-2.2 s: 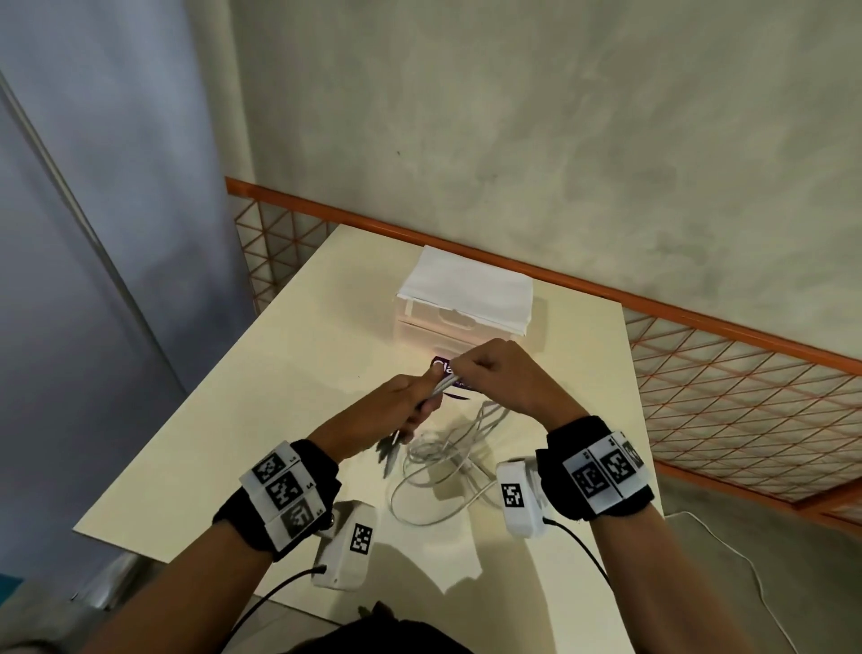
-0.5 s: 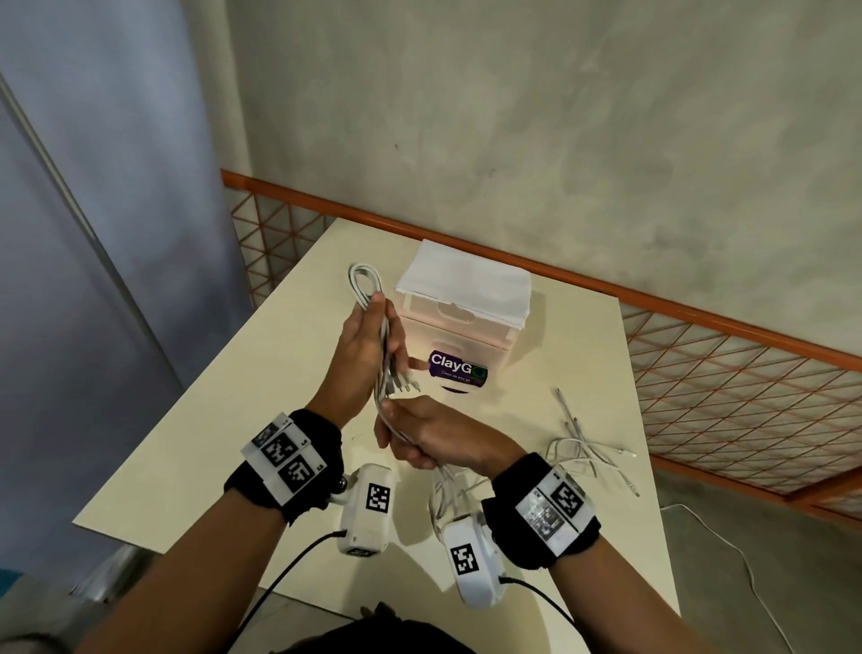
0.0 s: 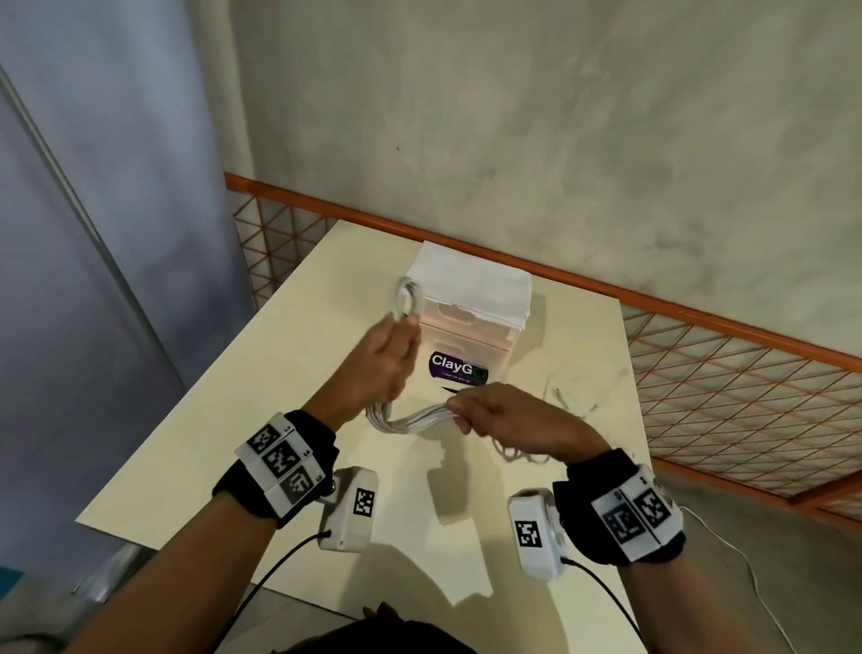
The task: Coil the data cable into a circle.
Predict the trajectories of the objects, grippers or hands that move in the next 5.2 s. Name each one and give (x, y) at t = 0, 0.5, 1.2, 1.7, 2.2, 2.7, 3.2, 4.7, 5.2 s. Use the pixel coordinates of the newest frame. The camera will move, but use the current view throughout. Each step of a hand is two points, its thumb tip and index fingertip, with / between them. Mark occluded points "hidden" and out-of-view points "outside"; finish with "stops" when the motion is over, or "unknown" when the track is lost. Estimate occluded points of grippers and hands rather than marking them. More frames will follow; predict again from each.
white data cable bundle: (401, 398) (443, 382) (450, 403) (474, 396) (433, 358) (444, 384) (433, 350) (381, 353) (373, 386)
left hand: (415, 313)/(417, 340) (459, 340)/(461, 372) (469, 372)/(462, 415) (499, 402)/(472, 436) (441, 338)/(433, 379) (464, 371)/(436, 414) (432, 324)/(430, 369) (366, 298)/(387, 326) (385, 297)/(384, 331)
right hand: (447, 397)/(465, 431) (451, 373)/(460, 398) (486, 355)/(491, 381) (472, 346)/(479, 340) (514, 359)/(494, 336) (504, 348)/(484, 325) (490, 368)/(471, 379) (388, 412)/(394, 416) (465, 422)/(493, 451)

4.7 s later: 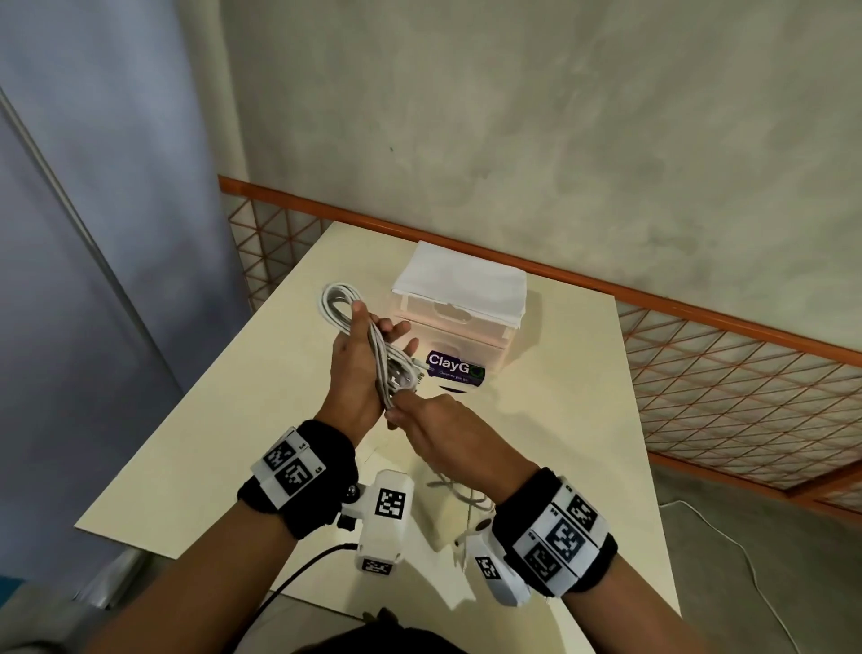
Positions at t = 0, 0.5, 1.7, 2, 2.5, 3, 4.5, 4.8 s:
white data cable bundle: (377, 353) (369, 386) (435, 395) (433, 404) (453, 422) (452, 435) (434, 391) (444, 382)
left hand: (361, 299)/(382, 326) (380, 297)/(379, 331) (458, 352)/(458, 398) (460, 359)/(450, 416) (449, 357)/(456, 441) (448, 367)/(458, 458) (468, 371)/(468, 375) (476, 358)/(468, 388)
right hand: (385, 411)/(391, 416) (461, 420)/(489, 448) (452, 369)/(463, 386) (484, 350)/(491, 390) (460, 352)/(487, 386) (458, 352)/(478, 386) (476, 361)/(467, 363) (426, 417)/(417, 407)

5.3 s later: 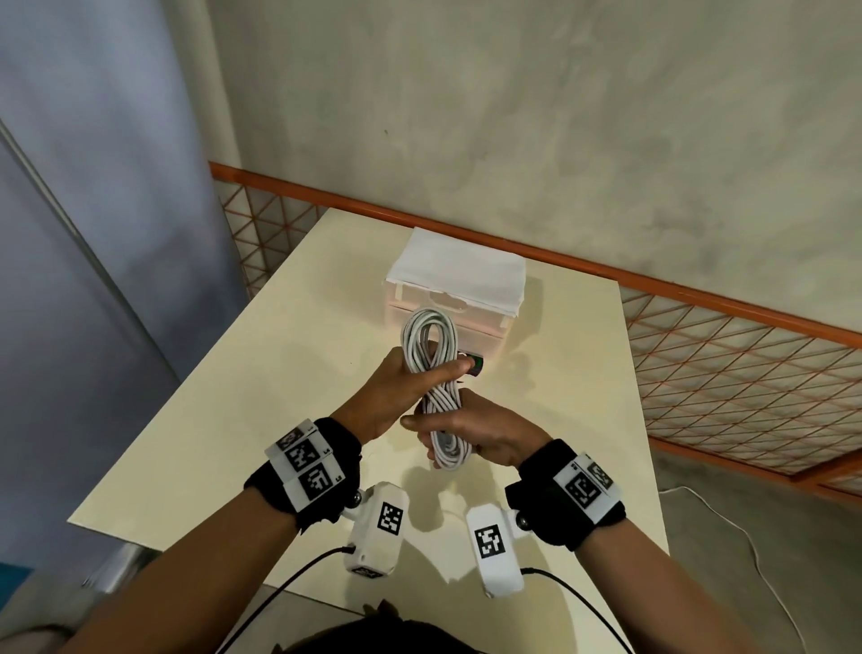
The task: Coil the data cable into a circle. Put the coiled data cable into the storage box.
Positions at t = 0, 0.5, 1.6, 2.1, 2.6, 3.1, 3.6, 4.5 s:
white data cable bundle: (438, 387) (444, 407) (447, 409) (481, 391) (455, 325) (444, 354) (460, 348) (458, 345)
translucent plastic storage box drawer: (458, 333) (458, 333) (458, 333) (448, 323) (431, 340) (427, 346) (427, 343) (428, 338)
left hand: (465, 363)/(469, 361) (435, 308)/(436, 342) (435, 350)/(442, 361) (429, 312)/(440, 334) (426, 356)/(437, 373) (426, 358)/(437, 375) (426, 359)/(441, 370) (428, 357)/(440, 368)
right hand: (402, 425)/(418, 429) (421, 454)/(444, 452) (435, 427)/(457, 446) (469, 407)/(482, 425) (448, 344)/(457, 352) (445, 372)/(445, 366) (449, 357)/(455, 365) (439, 363)/(472, 354)

